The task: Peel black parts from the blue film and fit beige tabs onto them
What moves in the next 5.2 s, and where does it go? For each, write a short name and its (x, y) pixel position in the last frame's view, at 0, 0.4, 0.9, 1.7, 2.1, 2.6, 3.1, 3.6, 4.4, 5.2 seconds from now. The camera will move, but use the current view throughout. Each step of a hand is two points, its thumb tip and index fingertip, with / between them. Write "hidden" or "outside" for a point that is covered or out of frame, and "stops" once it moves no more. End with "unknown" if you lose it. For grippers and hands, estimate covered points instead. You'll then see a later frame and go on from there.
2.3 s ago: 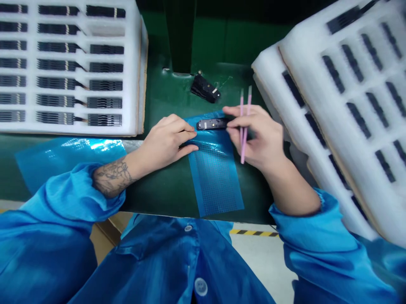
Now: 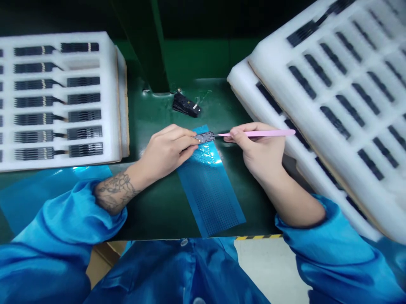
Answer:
pink tweezers: (259, 133) (255, 132) (255, 133) (255, 133) (256, 134) (255, 133) (233, 150) (236, 141) (231, 138) (234, 158)
stack of flat black parts: (200, 139) (201, 138) (202, 138) (205, 139) (205, 140) (204, 140) (201, 147) (179, 143) (180, 144) (184, 146)
left hand: (196, 146)/(198, 144) (196, 146)/(197, 145) (195, 147)/(199, 143) (196, 147)/(207, 138) (196, 148)/(202, 142) (197, 147)/(202, 141) (191, 148)/(192, 147) (185, 167)/(185, 151) (185, 161)/(187, 151) (187, 164)/(188, 153)
right hand: (230, 130)/(232, 133) (227, 128)/(228, 133) (225, 129)/(227, 133) (226, 130)/(229, 133) (226, 132)/(228, 135) (228, 129)/(229, 133) (215, 152)/(216, 153) (223, 146)/(218, 143) (220, 143)/(221, 139) (209, 164)/(206, 156)

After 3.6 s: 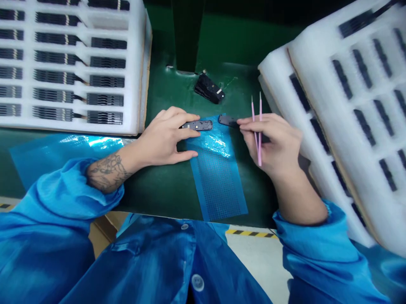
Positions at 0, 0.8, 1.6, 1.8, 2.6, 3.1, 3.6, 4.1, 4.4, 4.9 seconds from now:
pink tweezers: (258, 131) (251, 128) (254, 147) (250, 145) (245, 147) (262, 136) stops
stack of flat black parts: (196, 126) (195, 128) (200, 131) (200, 133) (201, 134) stops
right hand: (241, 135)/(237, 132) (238, 132)/(240, 128) (226, 150)/(223, 142) (220, 147)/(221, 141) (217, 146)/(217, 144) (232, 131)/(234, 133) (229, 131)/(230, 131) stops

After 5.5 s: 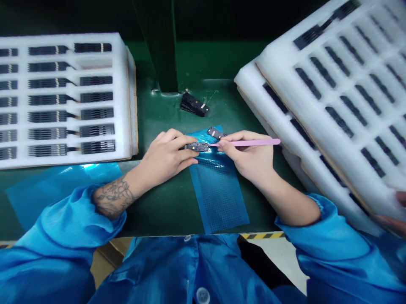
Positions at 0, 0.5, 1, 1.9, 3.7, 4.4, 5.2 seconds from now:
pink tweezers: (246, 143) (243, 140) (237, 138) (244, 140) (307, 186) (371, 187) (262, 134)
stack of flat black parts: (196, 147) (192, 145) (189, 144) (195, 145) (193, 139) (192, 136) (194, 141)
left hand: (196, 162)/(196, 155) (198, 162)/(197, 155) (189, 163)/(193, 157) (195, 161)/(195, 153) (188, 152)/(204, 123) (187, 143)/(197, 131) (191, 157)/(191, 150)
right hand: (218, 141)/(220, 143) (220, 142)/(222, 143) (214, 141)/(213, 141) (218, 140)/(218, 141) (289, 174)/(281, 164) (368, 179)/(359, 167) (236, 139)/(234, 135)

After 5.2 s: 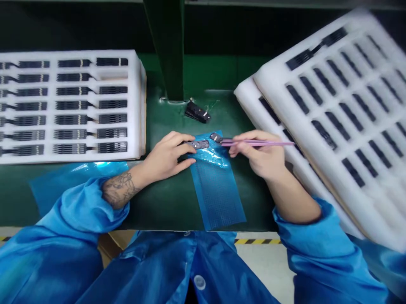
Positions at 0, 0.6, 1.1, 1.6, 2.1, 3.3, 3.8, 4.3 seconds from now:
pink tweezers: (257, 143) (233, 151) (239, 149) (245, 144) (248, 160) (245, 149) (252, 144) (251, 143)
blue film sheet with tabs: (216, 183) (216, 183) (216, 183) (216, 183) (217, 182) (214, 180) (225, 188) (225, 188)
stack of flat black parts: (197, 145) (193, 145) (191, 135) (190, 135) (194, 134) (196, 134) (198, 141) (203, 148)
left hand: (194, 160)/(194, 153) (188, 152)/(191, 151) (187, 140)/(188, 137) (189, 138)/(191, 126) (201, 165)/(203, 155) (201, 163)/(202, 156) (195, 146)/(197, 142) (200, 154)/(202, 151)
right hand: (234, 146)/(233, 142) (221, 150)/(222, 144) (223, 146)/(225, 140) (233, 141)/(224, 127) (220, 170)/(219, 160) (217, 152)/(221, 151) (227, 143)/(232, 144) (224, 141)/(228, 143)

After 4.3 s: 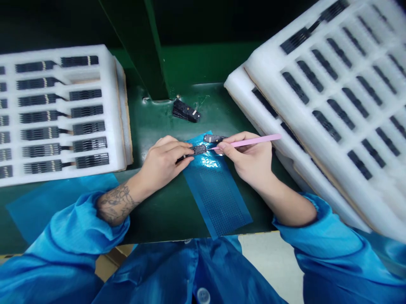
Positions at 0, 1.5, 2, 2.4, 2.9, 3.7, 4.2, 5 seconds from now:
pink tweezers: (246, 142) (300, 163) (290, 159) (275, 153) (261, 162) (251, 160) (258, 160) (284, 166)
stack of flat black parts: (195, 150) (200, 142) (201, 151) (201, 158) (205, 168) (205, 168) (202, 168) (198, 163)
left hand: (193, 157)/(194, 154) (194, 148)/(199, 145) (192, 145)/(191, 130) (196, 167)/(202, 163) (204, 177)/(204, 171) (202, 177)/(203, 172) (202, 174)/(211, 168) (199, 170)/(201, 159)
right hand: (217, 142)/(222, 144) (264, 159)/(263, 160) (257, 156)/(256, 158) (243, 151)/(245, 151) (228, 162)/(233, 163) (219, 162)/(225, 162) (228, 159)/(233, 159) (263, 157)/(242, 149)

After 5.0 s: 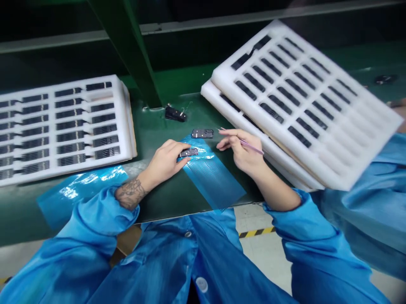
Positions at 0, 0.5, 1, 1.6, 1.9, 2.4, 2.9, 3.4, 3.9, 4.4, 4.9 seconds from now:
pink tweezers: (244, 142) (225, 149) (237, 140) (227, 147) (227, 148) (227, 147) (227, 141) (227, 141) (238, 142) (220, 152) (234, 145)
stack of flat black parts: (188, 152) (189, 155) (184, 144) (190, 149) (190, 149) (191, 149) (195, 150) stops
flat black part: hidden (203, 147) (203, 133) (203, 133) (203, 133) (203, 133) (203, 133) (203, 133) (203, 133) (203, 133) hidden
flat black part: hidden hidden hidden hidden hidden hidden hidden hidden hidden (203, 147) (206, 130)
left hand: (189, 158)/(190, 148) (189, 159)/(189, 153) (184, 151)/(189, 151) (194, 159)/(195, 154) (193, 159)/(195, 154) (194, 160)/(195, 154) (193, 156)/(194, 154) (192, 157)/(194, 154) (192, 157)/(196, 152) (192, 158)/(193, 154) (197, 163)/(198, 154)
right hand: (228, 137)/(218, 136) (213, 150)/(214, 153) (227, 139)/(214, 136) (210, 153)/(210, 150) (209, 154)/(209, 152) (209, 152)/(211, 151) (209, 142)/(211, 143) (208, 142)/(210, 144) (218, 140)/(214, 138) (212, 155)/(209, 154) (228, 147)/(213, 147)

